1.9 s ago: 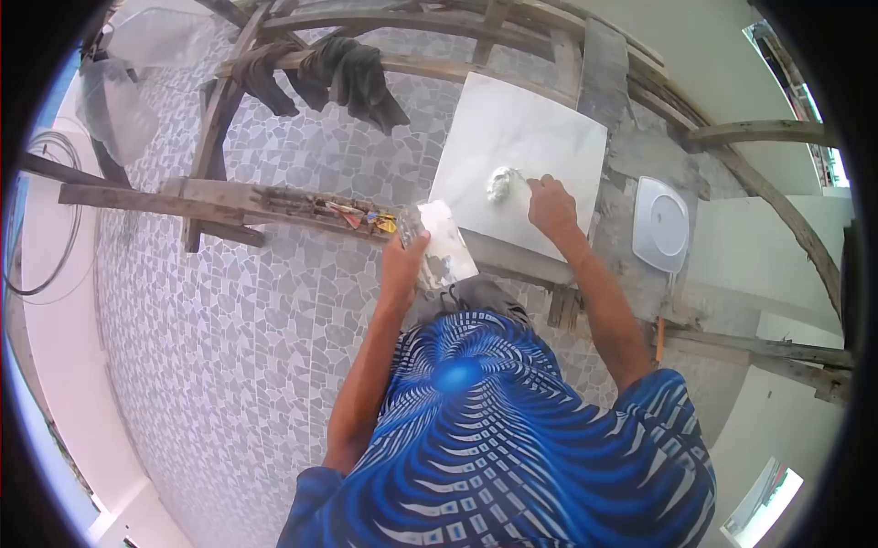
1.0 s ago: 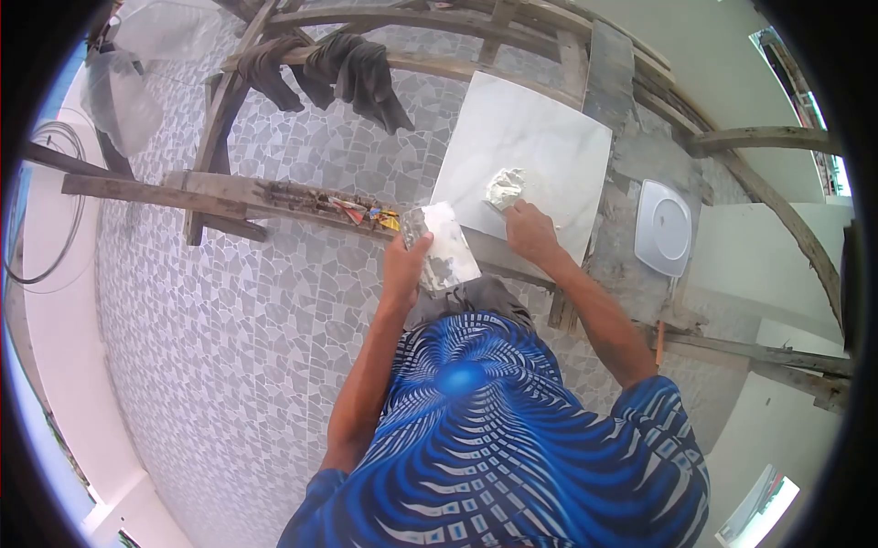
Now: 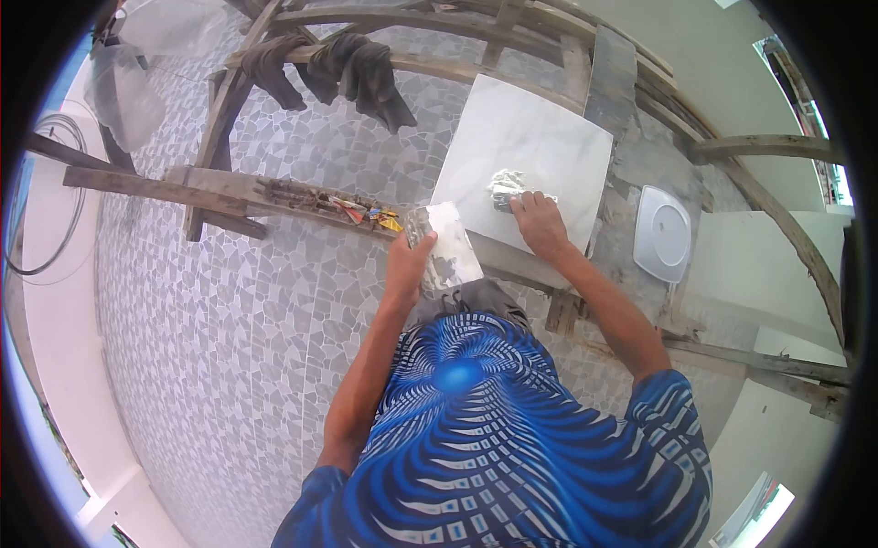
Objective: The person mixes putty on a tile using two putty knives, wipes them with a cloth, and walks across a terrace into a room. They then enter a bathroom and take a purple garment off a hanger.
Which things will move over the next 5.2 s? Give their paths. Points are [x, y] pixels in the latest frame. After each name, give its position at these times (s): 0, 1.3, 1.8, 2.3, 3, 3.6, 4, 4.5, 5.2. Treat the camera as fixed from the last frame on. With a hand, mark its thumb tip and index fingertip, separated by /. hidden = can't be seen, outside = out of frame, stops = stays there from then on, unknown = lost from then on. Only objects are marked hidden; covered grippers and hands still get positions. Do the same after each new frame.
wide putty knife coated in white putty: [444, 248] [443, 251] [442, 249] [441, 249] [440, 251] [440, 254] [437, 257] [429, 261] [434, 249]
dark steel putty knife with black grip: [517, 201] [511, 204] [498, 210] [482, 214] [563, 184] [537, 153] [516, 149] [475, 179] [555, 164]
left hand: [434, 235]/[432, 227] [428, 236]/[427, 227] [430, 237]/[428, 228] [428, 238]/[426, 228] [426, 240]/[426, 230] [427, 243]/[426, 234] [423, 249]/[422, 240] [413, 253]/[411, 246] [420, 240]/[420, 232]
right hand: [528, 217]/[518, 201] [519, 218]/[509, 201] [507, 228]/[501, 212] [483, 233]/[484, 224] [569, 182]/[570, 187] [543, 144]/[546, 140] [530, 141]/[522, 138] [486, 161]/[474, 165] [563, 161]/[563, 161]

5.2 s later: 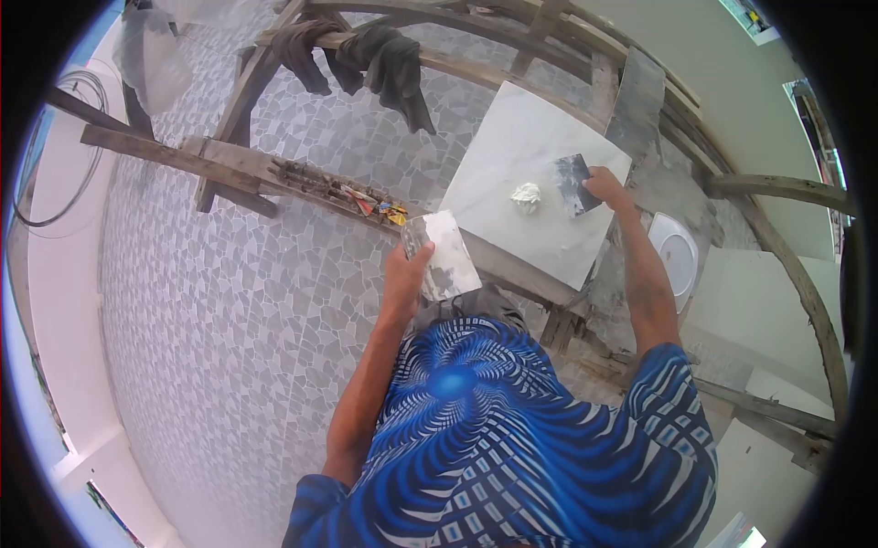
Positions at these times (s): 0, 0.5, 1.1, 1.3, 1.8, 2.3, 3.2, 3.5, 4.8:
dark steel putty knife with black grip: [576, 185] [560, 186] [556, 195] [573, 188] [523, 197] [519, 164] [513, 213] [530, 210] [521, 212]
lump of white putty: [525, 197] [524, 197] [519, 197] [518, 196] [513, 194] [512, 198] [501, 197] [504, 196] [515, 195]
right hand: [585, 183]/[585, 182] [576, 190]/[576, 184] [570, 193]/[573, 191] [582, 187]/[583, 185] [539, 209]/[536, 208] [540, 162]/[536, 157] [530, 216]/[532, 213] [539, 206]/[545, 209] [528, 235]/[522, 217]

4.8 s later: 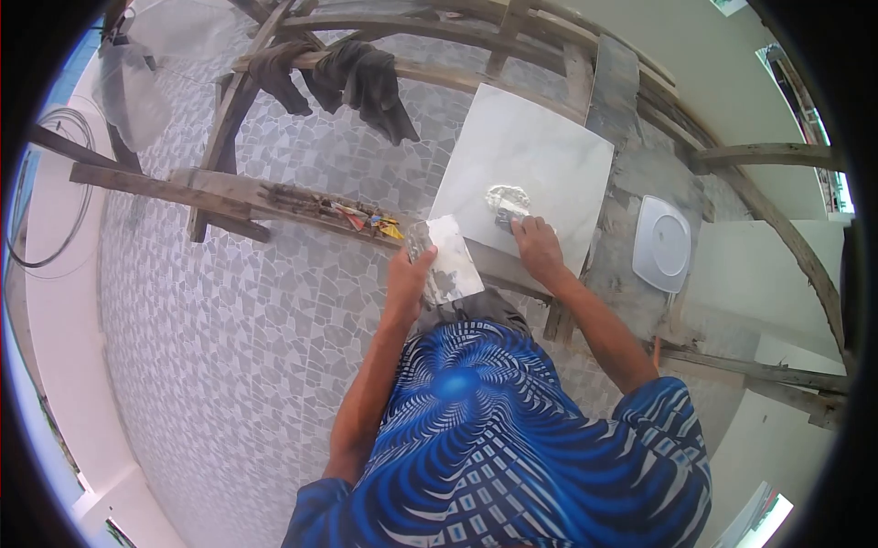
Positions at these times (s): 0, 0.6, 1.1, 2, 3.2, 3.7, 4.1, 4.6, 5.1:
dark steel putty knife with black grip: [514, 216] [560, 216] [539, 210] [533, 189] [461, 192] [522, 181] [514, 177] [495, 228] [539, 200]
right hand: [524, 238]/[516, 221] [569, 217]/[569, 213] [548, 214]/[554, 211] [538, 184]/[543, 184] [480, 185]/[474, 190] [539, 176]/[529, 179] [537, 192]/[528, 189] [514, 235]/[514, 230] [550, 206]/[551, 203]

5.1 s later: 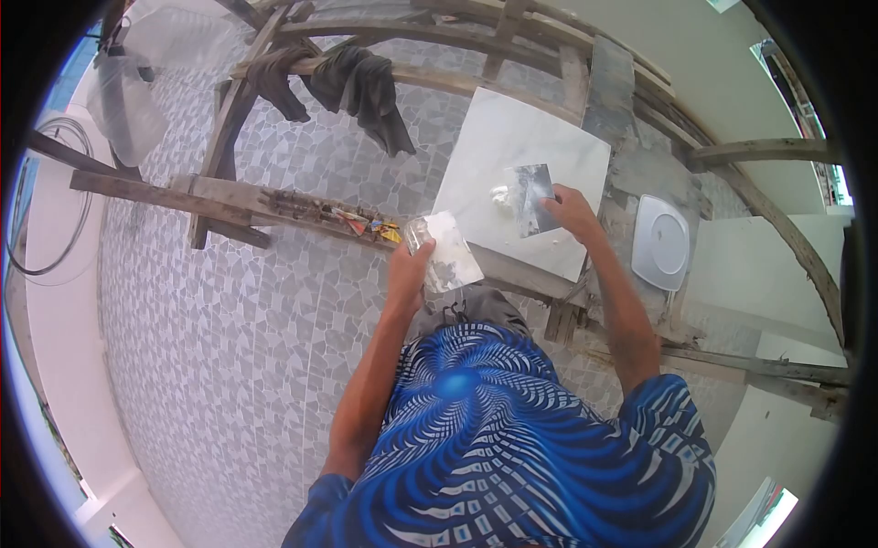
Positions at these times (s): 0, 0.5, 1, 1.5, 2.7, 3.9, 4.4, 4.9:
wide putty knife coated in white putty: [444, 252] [497, 217] [502, 216] [494, 195] [526, 192] [514, 187] [511, 196] [482, 184]
dark steel putty knife with black grip: [534, 200] [524, 203] [537, 227] [556, 223] [538, 203] [565, 211] [552, 208] [547, 207]
left hand: [432, 241]/[433, 232] [483, 204]/[492, 206] [491, 196]/[499, 201] [484, 176]/[487, 182] [514, 193]/[514, 191] [496, 188]/[506, 186] [491, 190]/[504, 192] [477, 179]/[479, 171]
right hand: [545, 206]/[546, 203] [544, 226]/[538, 202] [563, 249]/[550, 225] [588, 255]/[582, 234] [561, 217]/[555, 206] [586, 225]/[588, 221] [584, 224]/[572, 213] [564, 210]/[565, 210]

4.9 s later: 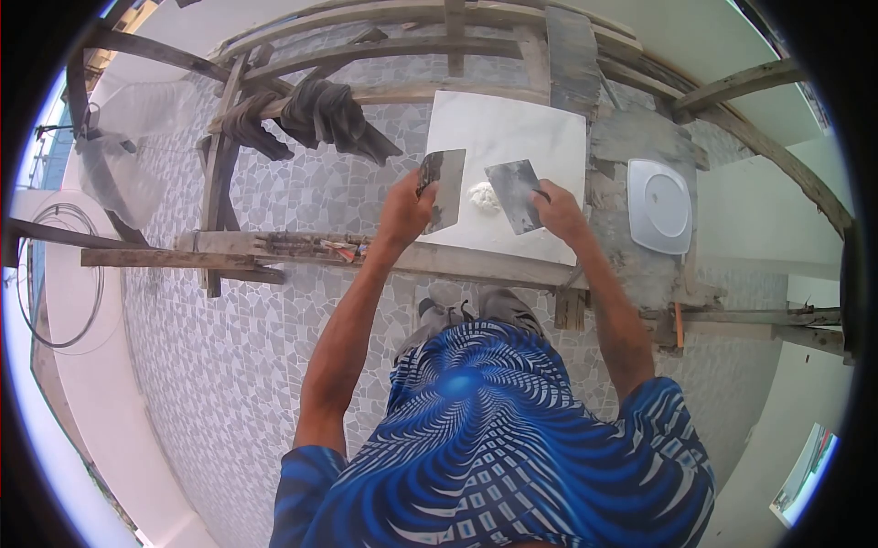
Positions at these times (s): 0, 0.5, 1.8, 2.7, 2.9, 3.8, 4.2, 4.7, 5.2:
wide putty knife coated in white putty: [442, 189] [467, 232] [454, 201] [459, 216] [445, 213] [459, 216] [444, 216] [489, 194] [486, 189]
dark steel putty knife with black grip: [516, 196] [510, 209] [509, 222] [500, 204] [498, 203] [482, 213] [495, 200] [505, 195] [531, 195]
left hand: [435, 186]/[436, 178] [465, 215]/[475, 221] [442, 187]/[452, 191] [445, 197]/[451, 200] [436, 193]/[438, 193] [445, 196]/[450, 204] [436, 198]/[437, 196] [459, 192]/[468, 189] [452, 189]/[462, 184]
right hand: [533, 195]/[536, 194] [515, 221]/[513, 205] [538, 244]/[525, 224] [530, 219]/[515, 206] [528, 214]/[514, 203] [515, 237]/[501, 223] [525, 214]/[512, 201] [526, 208]/[515, 198] [559, 207]/[554, 197]

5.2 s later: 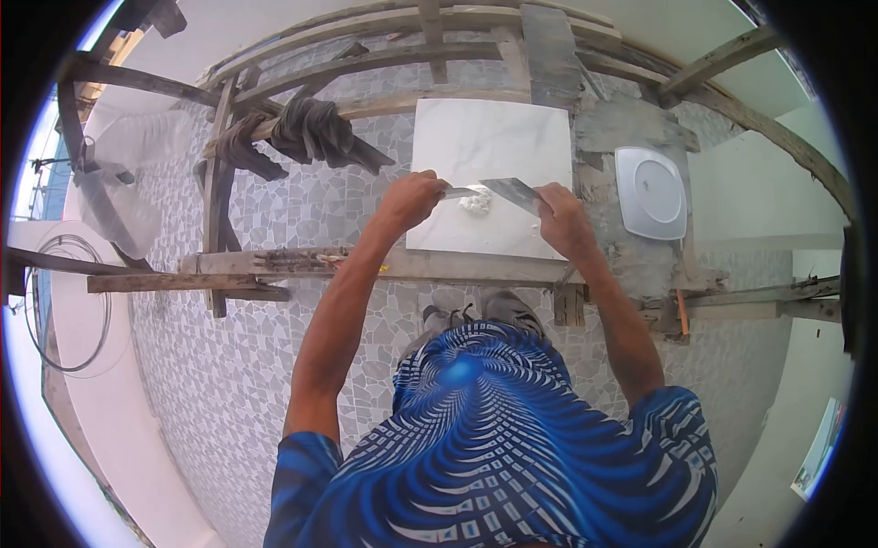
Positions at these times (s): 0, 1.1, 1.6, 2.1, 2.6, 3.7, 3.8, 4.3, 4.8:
wide putty knife coated in white putty: [461, 192] [418, 203] [408, 186] [416, 160] [419, 166] [403, 159] stops
dark steel putty knife with black grip: [513, 193] [492, 200] [496, 200] [507, 199] [503, 212] [421, 249] [406, 264] [358, 264] [312, 141]
large dark gray cloth: [318, 132] [318, 132] [318, 132] [318, 132] [318, 132] [315, 127] [319, 128] [308, 142] [282, 148]
left hand: [436, 195]/[445, 189] [412, 195]/[406, 189] [401, 183]/[401, 178] [411, 166]/[406, 159] [418, 179]/[414, 176] [339, 147]/[331, 153] [341, 142]/[337, 144] [300, 138]/[314, 138] [287, 145]/[301, 145]
right hand: [542, 202]/[536, 193] [508, 206]/[508, 200] [508, 207]/[511, 205] [523, 209]/[525, 208] [515, 219]/[520, 218] [427, 254]/[432, 243] [410, 271]/[418, 261] [365, 274]/[372, 264] [316, 144]/[320, 140]

